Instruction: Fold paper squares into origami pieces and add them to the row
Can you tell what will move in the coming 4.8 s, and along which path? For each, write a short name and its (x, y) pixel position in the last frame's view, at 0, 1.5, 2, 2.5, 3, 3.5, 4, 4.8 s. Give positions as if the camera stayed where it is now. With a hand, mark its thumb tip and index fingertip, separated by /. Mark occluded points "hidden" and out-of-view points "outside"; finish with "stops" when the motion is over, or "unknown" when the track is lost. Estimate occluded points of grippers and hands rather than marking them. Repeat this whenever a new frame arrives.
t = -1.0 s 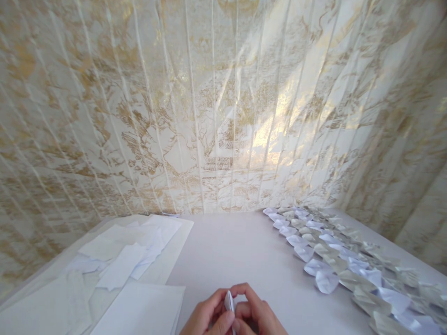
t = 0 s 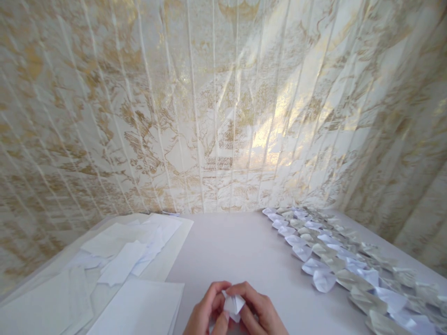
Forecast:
white folded origami piece: (233, 305) (233, 314) (231, 318) (239, 310) (231, 297) (232, 305) (232, 311) (234, 307)
right hand: (233, 306)/(226, 304) (235, 309)/(227, 317) (232, 316)/(225, 322) (235, 295)/(237, 306) (237, 297)/(231, 289) (234, 302)/(235, 310) (237, 304)/(231, 291) (233, 312)/(232, 314)

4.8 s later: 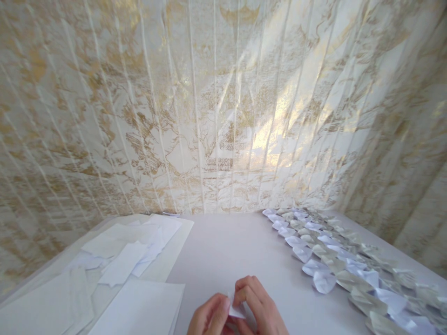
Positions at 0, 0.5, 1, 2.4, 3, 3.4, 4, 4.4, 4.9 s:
white folded origami piece: (235, 308) (229, 307) (231, 315) (228, 299) (229, 301) (228, 308) (227, 300) (228, 302) (229, 298)
right hand: (233, 313)/(233, 314) (231, 330)/(225, 316) (232, 308)/(234, 309) (234, 298)/(235, 300) (233, 305)/(231, 303) (236, 309)/(229, 315) (238, 289)/(239, 300) (235, 293)/(237, 301) (239, 287)/(240, 296)

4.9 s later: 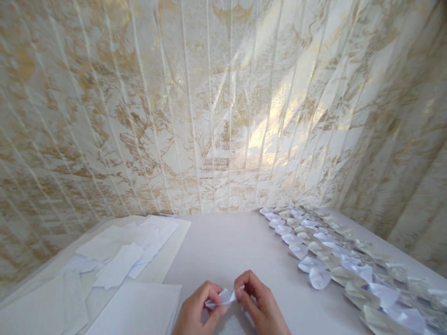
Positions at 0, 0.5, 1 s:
left hand: (223, 302)/(218, 310) (222, 304)/(221, 303) (222, 303)/(222, 318)
right hand: (236, 286)/(237, 295) (229, 306)/(232, 310) (230, 304)/(233, 315)

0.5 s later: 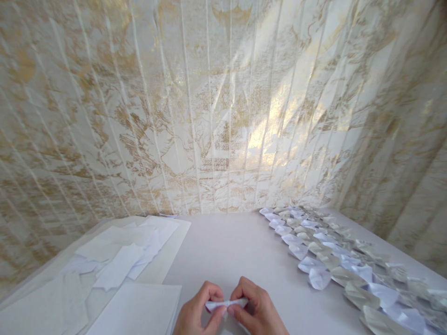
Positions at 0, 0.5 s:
left hand: (222, 305)/(221, 304) (221, 304)/(222, 318)

